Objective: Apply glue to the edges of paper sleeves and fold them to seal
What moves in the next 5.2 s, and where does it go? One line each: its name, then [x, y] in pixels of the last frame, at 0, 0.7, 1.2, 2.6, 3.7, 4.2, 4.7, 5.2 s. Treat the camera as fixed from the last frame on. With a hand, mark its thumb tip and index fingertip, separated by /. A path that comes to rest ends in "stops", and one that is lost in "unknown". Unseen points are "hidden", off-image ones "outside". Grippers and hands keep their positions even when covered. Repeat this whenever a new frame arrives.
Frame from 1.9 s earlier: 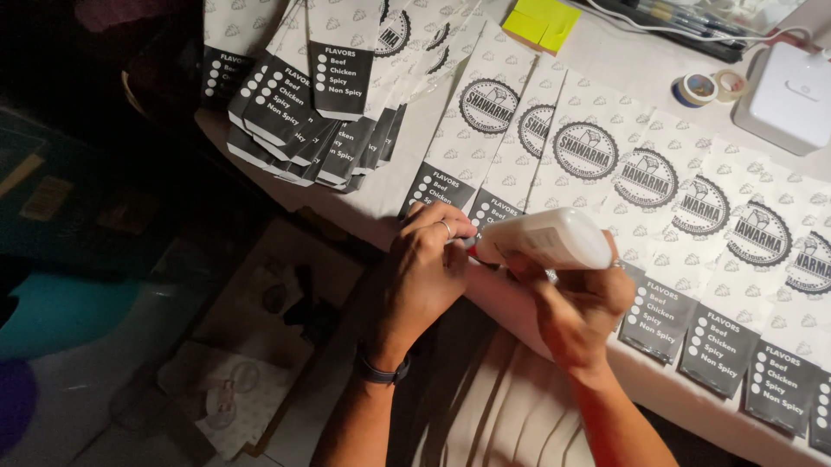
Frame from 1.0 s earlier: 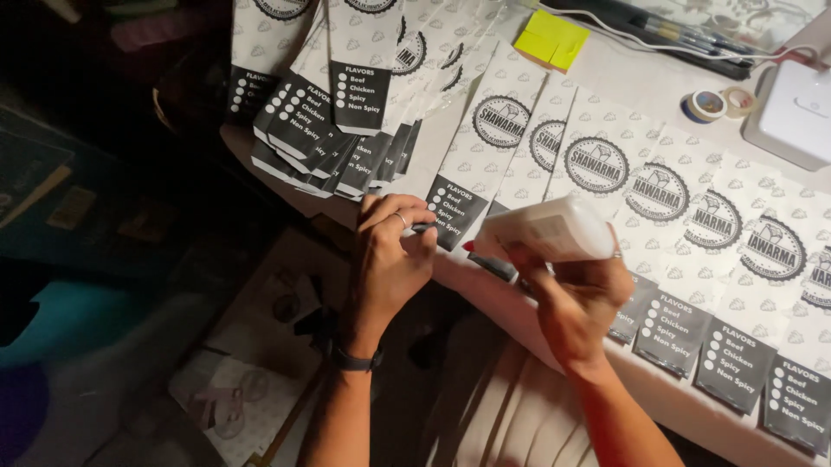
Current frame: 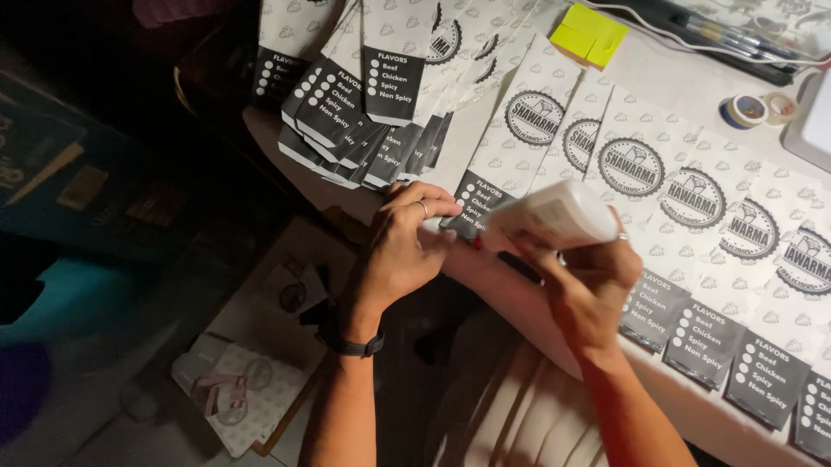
white glue bottle with red tip: [551, 219] [529, 206] [818, 315] outside stops
left hand: [449, 236]/[459, 219] [441, 212]/[465, 214] [443, 205]/[472, 195] outside outside outside outside outside
right hand: [523, 241]/[558, 214] [505, 227]/[537, 211] outside outside outside outside outside outside

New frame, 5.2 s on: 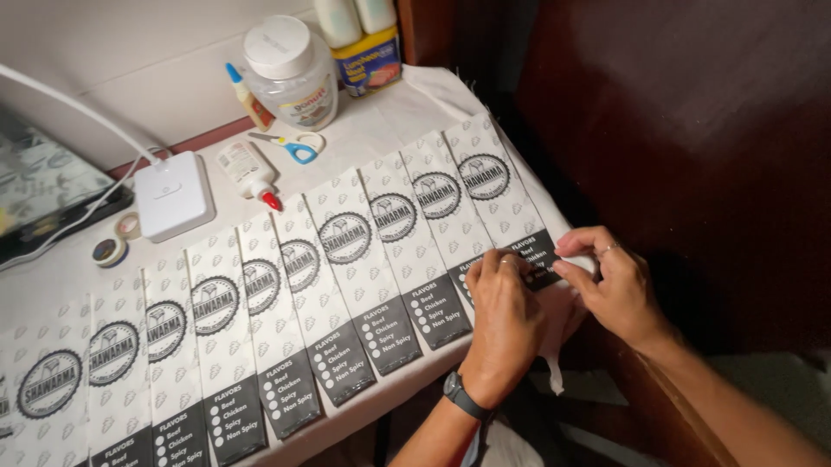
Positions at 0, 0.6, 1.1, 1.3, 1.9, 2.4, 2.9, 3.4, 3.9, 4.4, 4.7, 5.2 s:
left hand: [531, 292]/[530, 282] [504, 327]/[517, 297] [479, 322]/[487, 309] [473, 329]/[489, 317] [480, 321]/[485, 308] [473, 334]/[488, 301] [428, 351]/[428, 338] [421, 351]/[429, 340] [422, 342]/[424, 338] [418, 342]/[422, 332] [374, 378]/[391, 354] [377, 383]/[376, 374]
right hand: [556, 263]/[567, 249] [554, 267]/[548, 255] [526, 309]/[520, 300] [529, 306]/[521, 299] [505, 290]/[513, 277] [514, 287]/[504, 275] [472, 341]/[461, 324] [472, 327]/[467, 325] [446, 327]/[458, 302] [466, 314]/[465, 304] [442, 331]/[435, 315] [423, 370]/[411, 359]

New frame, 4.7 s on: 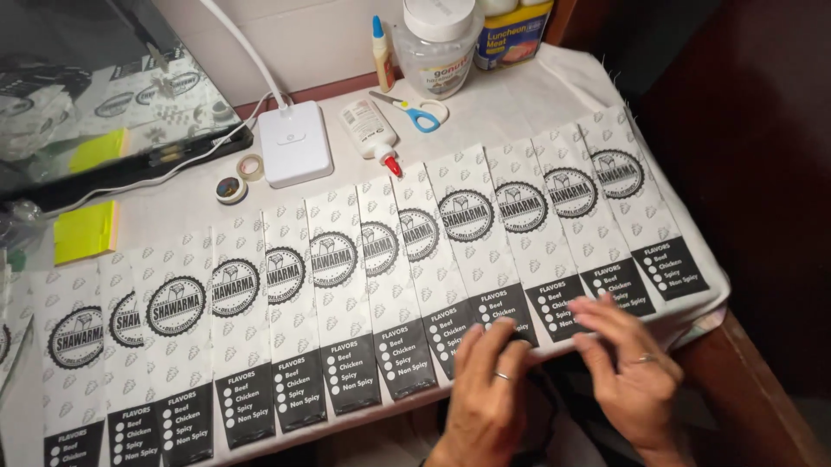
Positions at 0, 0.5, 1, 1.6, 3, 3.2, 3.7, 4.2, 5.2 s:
shawarma paper sleeve: [430, 269] [430, 269] [430, 269] [430, 269] [434, 275] [435, 274] [433, 276] [475, 258] [475, 258]
shawarma paper sleeve: [478, 249] [480, 259] [481, 260] [480, 261] [519, 310] stops
left hand: [513, 367]/[528, 346] [501, 369]/[501, 361] [497, 354]/[493, 347] [495, 356]/[499, 338] [450, 368]/[444, 367] [444, 369]/[440, 362] [445, 369]/[447, 348] [398, 406]/[392, 387] [397, 389]/[394, 381]
right hand: [579, 333]/[577, 316] [544, 365]/[535, 353] [528, 343]/[540, 339] [530, 344]/[530, 337] [481, 359]/[488, 367] [469, 359]/[476, 342] [477, 363]/[472, 354] [449, 394]/[435, 374] [421, 377]/[429, 365]

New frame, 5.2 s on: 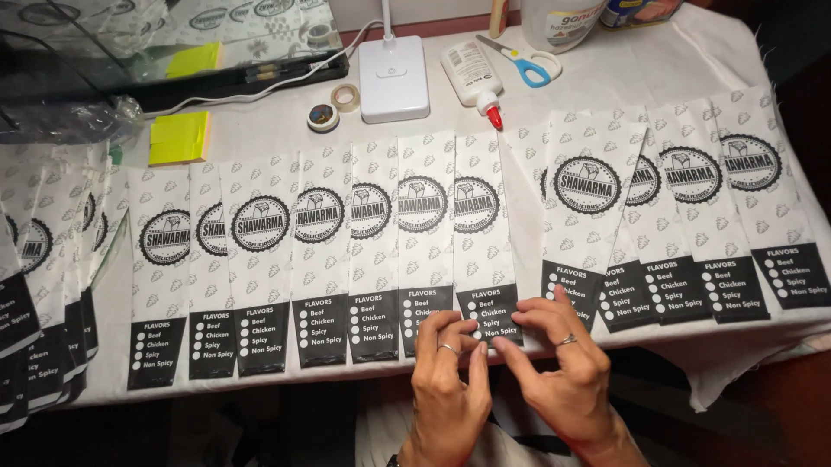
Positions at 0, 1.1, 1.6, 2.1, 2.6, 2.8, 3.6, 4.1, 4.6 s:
shawarma paper sleeve: [371, 249] [371, 249] [371, 249] [371, 249] [371, 249] [371, 249] [410, 249] [418, 249] [417, 247]
shawarma paper sleeve: [423, 243] [419, 242] [433, 247] [432, 245] [430, 247] [429, 249] [500, 234] stops
shawarma paper sleeve: [482, 243] [491, 236] [456, 217] stops
left hand: [476, 340]/[475, 332] [413, 365]/[412, 345] [428, 366]/[430, 353] [431, 344]/[424, 343] [427, 339]/[418, 328] [427, 340]/[421, 332] [466, 367]/[446, 333] [418, 368]/[417, 354] [417, 349]/[415, 353]
right hand: [506, 332]/[519, 322] [517, 335]/[505, 322] [495, 364]/[470, 353] [466, 343]/[472, 353] [468, 341]/[463, 336] [467, 346]/[463, 338] [525, 344]/[498, 327] [474, 368]/[455, 348] [454, 344]/[454, 349]

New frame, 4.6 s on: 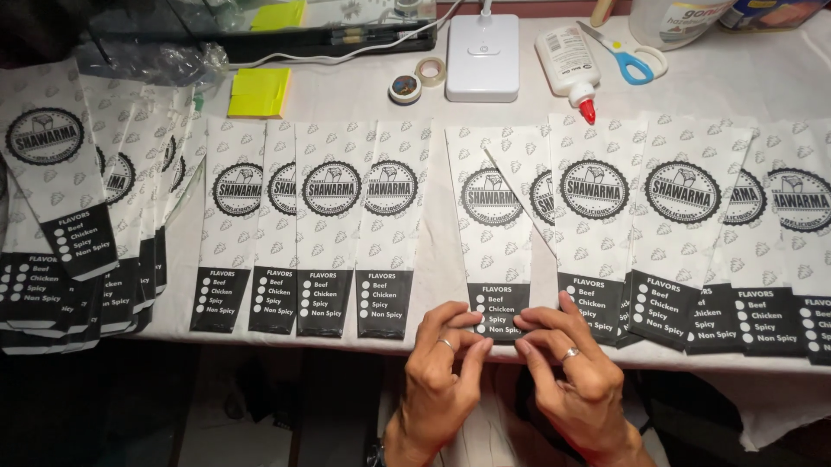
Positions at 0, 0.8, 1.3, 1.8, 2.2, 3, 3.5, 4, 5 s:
shawarma paper sleeve: [328, 226] [328, 226] [328, 226] [328, 226] [328, 226] [328, 226] [328, 226] [328, 226] [411, 229]
shawarma paper sleeve: [387, 227] [387, 227] [387, 227] [423, 234] [450, 241] [452, 237] [448, 238] [442, 237] [475, 242]
shawarma paper sleeve: [495, 235] [492, 243] [483, 249] [490, 249] [501, 263] stops
left hand: [483, 339]/[480, 342] [494, 333]/[476, 317] [468, 341]/[477, 326] [499, 345]/[456, 290] [455, 361]/[447, 325] [433, 345]/[435, 342] [432, 336]/[427, 319] [446, 332]/[422, 313] [455, 354]/[421, 311]
right hand: [525, 340]/[523, 345] [530, 338]/[521, 327] [539, 347]/[517, 338] [520, 354]/[516, 320] [495, 374]/[486, 343] [479, 350]/[477, 348] [458, 335]/[469, 323] [471, 336]/[469, 322] [501, 354]/[478, 332]

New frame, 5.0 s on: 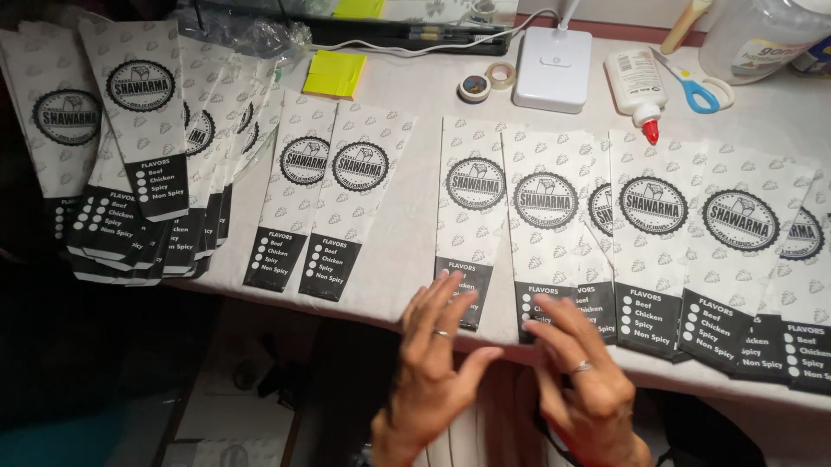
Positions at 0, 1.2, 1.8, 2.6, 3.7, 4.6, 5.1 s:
shawarma paper sleeve: [349, 196] [349, 196] [349, 196] [348, 201] [432, 221] stops
shawarma paper sleeve: [470, 221] [470, 223] [465, 229] [472, 227] [492, 227] stops
left hand: [500, 345]/[476, 297] [436, 318]/[434, 320] [424, 314]/[428, 304] [404, 284]/[367, 253] [412, 320]/[414, 307] [416, 311]/[401, 306] [402, 310]/[400, 298]
right hand: [547, 350]/[529, 325] [478, 328]/[480, 334] [471, 329]/[471, 319] [479, 334]/[458, 312] [449, 336]/[446, 322] [441, 317]/[452, 315] [436, 315]/[449, 307]

